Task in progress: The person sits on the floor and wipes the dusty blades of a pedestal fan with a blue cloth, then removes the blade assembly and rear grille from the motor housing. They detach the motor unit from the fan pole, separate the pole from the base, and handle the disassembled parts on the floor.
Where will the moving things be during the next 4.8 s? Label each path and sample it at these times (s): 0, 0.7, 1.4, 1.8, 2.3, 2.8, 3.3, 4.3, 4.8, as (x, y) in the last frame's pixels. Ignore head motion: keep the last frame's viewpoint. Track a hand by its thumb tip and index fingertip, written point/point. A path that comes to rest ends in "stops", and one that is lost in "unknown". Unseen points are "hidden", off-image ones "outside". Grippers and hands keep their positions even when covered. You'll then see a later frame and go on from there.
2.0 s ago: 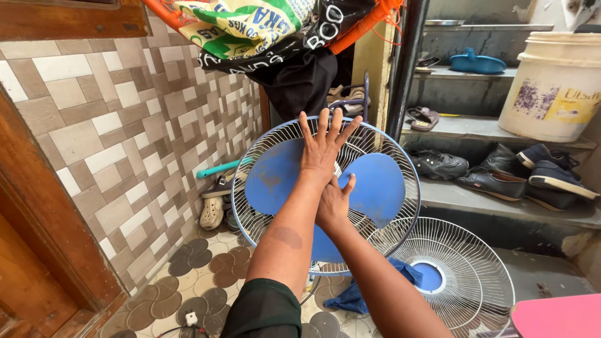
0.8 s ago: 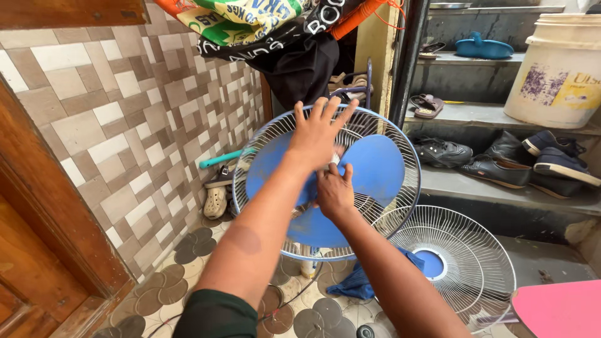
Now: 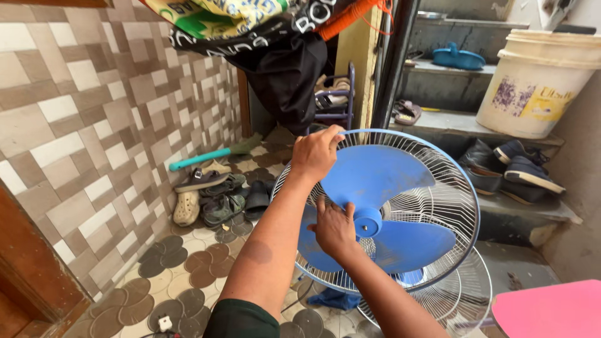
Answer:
white pedestal fan with blue blades: (368, 214) (338, 196) (285, 186) (297, 187) (307, 189) (313, 190) (316, 195) (315, 183) (289, 183)
left hand: (340, 134)/(341, 132) (290, 133)/(289, 129) (223, 150)/(218, 139) (240, 141)/(237, 134) (280, 140)/(269, 133) (281, 143)/(270, 135) (288, 147)/(277, 137) (311, 148)/(289, 140) (269, 181)/(263, 158)
right hand: (309, 227)/(322, 198) (322, 197)/(364, 185) (279, 179)/(299, 189) (300, 177)/(310, 186) (268, 216)/(293, 172) (291, 261)/(280, 214) (281, 257)/(287, 221) (263, 224)/(283, 209) (306, 234)/(305, 211)

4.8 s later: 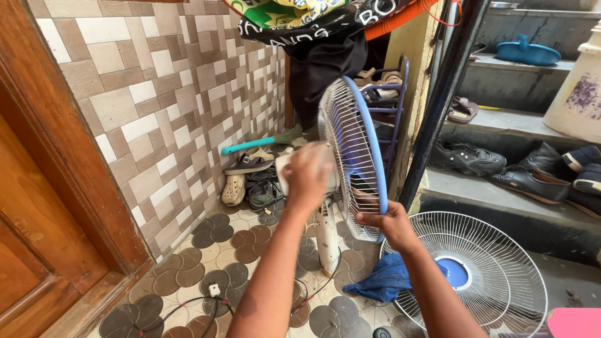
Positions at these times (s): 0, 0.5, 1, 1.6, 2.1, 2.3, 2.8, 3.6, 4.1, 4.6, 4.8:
white pedestal fan with blue blades: (346, 169) (342, 169) (368, 167) (387, 171) (384, 171) (377, 169) (372, 172) (383, 176) (387, 174) (384, 174) (380, 172)
left hand: (327, 166)/(323, 144) (305, 187)/(270, 172) (350, 196)/(300, 175) (360, 209)/(346, 155) (352, 202)/(337, 160) (340, 167)/(332, 163) (336, 178)/(329, 176) (348, 175)/(332, 169) (349, 167)/(332, 164) (338, 163)/(334, 164) (331, 166)/(325, 162)
right hand: (359, 218)/(357, 197) (378, 218)/(373, 196) (409, 183)/(463, 133) (408, 150)/(440, 111) (398, 149)/(428, 109) (393, 148)/(421, 108) (391, 154)/(417, 111) (402, 154)/(435, 115) (402, 154)/(436, 116) (399, 154)/(433, 115) (392, 150)/(424, 110)

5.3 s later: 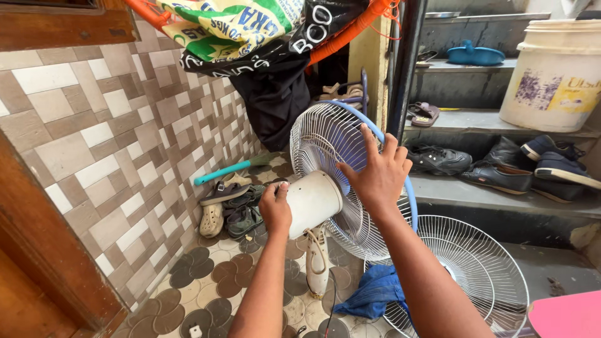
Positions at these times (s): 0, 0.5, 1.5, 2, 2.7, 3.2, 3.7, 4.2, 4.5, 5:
white pedestal fan with blue blades: (336, 192) (337, 186) (344, 183) (347, 183) (347, 182) (345, 184) (342, 184) (342, 184) (337, 185) (332, 184)
left hand: (285, 183)/(283, 184) (287, 192)/(264, 183) (290, 180)/(270, 174) (340, 209)/(323, 154) (334, 165)/(328, 153) (332, 170)/(325, 155) (326, 170)/(319, 156) (326, 169)/(319, 154) (322, 170)/(314, 156) (319, 170)/(307, 158)
right hand: (341, 167)/(367, 125) (363, 153)/(389, 146) (381, 154)/(386, 172) (375, 156)/(372, 168) (377, 160)/(385, 174) (397, 133)/(389, 148) (367, 154)/(363, 145) (403, 164)/(378, 170) (373, 184)/(378, 184) (385, 188)/(387, 191)

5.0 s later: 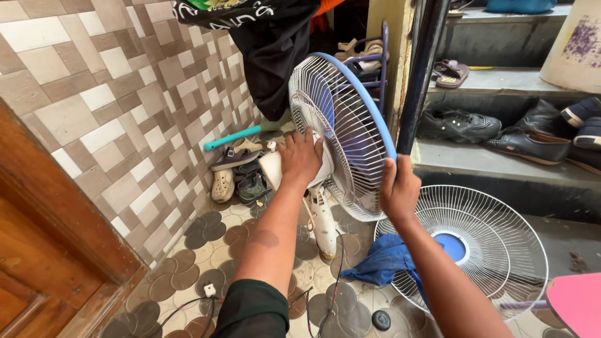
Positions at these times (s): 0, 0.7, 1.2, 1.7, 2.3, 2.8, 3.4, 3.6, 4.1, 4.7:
white pedestal fan with blue blades: (332, 155) (244, 192) (236, 248) (255, 256) (253, 248) (240, 248) (214, 245) (211, 245) (270, 238) (292, 218)
left hand: (320, 141)/(308, 128) (256, 216)/(206, 185) (254, 260)/(221, 255) (273, 274)/(254, 278) (296, 219)/(278, 207) (257, 219)/(244, 214) (211, 244)/(200, 235) (193, 252)/(181, 245) (223, 252)/(219, 249) (306, 233)/(301, 223)
right hand: (389, 161)/(391, 163) (278, 164)/(284, 166) (213, 230)/(234, 219) (328, 225)/(333, 219) (333, 255)/(330, 230) (323, 267)/(324, 244) (331, 249)/(326, 224) (326, 246)/(314, 220) (353, 233)/(350, 221) (256, 216)/(267, 203)

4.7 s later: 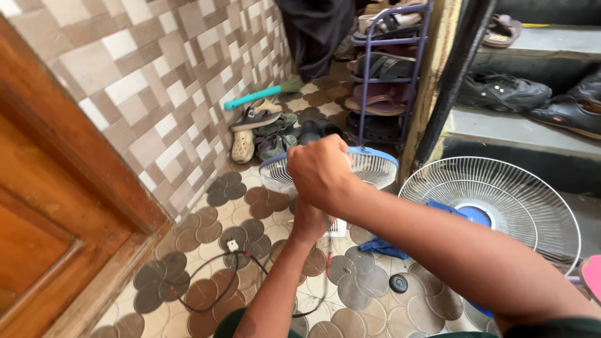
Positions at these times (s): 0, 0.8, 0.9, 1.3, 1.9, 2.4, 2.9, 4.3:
white pedestal fan with blue blades: (331, 183) (330, 198) (327, 198) (333, 204) (331, 200) (338, 200) (327, 207) (321, 209)
left hand: (343, 200)/(336, 189) (379, 249)/(370, 220) (383, 255)/(372, 225) (399, 265)/(397, 234) (368, 252)/(358, 228) (345, 226)/(339, 220) (336, 231)/(336, 232) (332, 239)/(333, 231)
right hand: (298, 178)/(309, 166) (376, 235)/(389, 225) (376, 233)/(386, 223) (369, 230)/(378, 223) (345, 229)/(345, 228) (352, 231)/(352, 228) (352, 219)/(344, 241) (337, 233)/(338, 234)

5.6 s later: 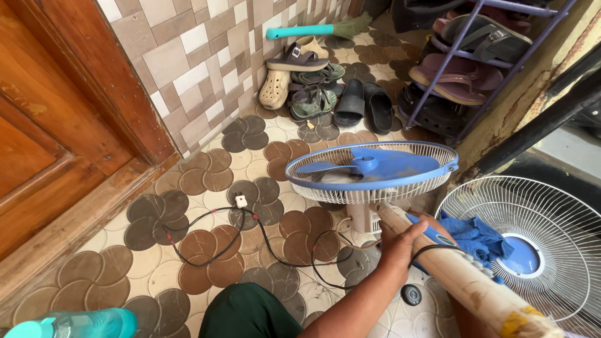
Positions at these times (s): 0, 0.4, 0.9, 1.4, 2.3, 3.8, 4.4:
left hand: (423, 224)/(404, 209) (441, 223)/(425, 213) (430, 219)/(410, 203) (409, 225)/(403, 213) (391, 234)/(394, 226) (370, 224)/(378, 230) (372, 223)/(379, 230)
right hand: (409, 217)/(418, 211) (426, 232)/(410, 212) (435, 198)/(405, 206) (436, 195)/(408, 199) (406, 214)/(398, 213) (387, 221)/(386, 220) (388, 223)/(387, 218)

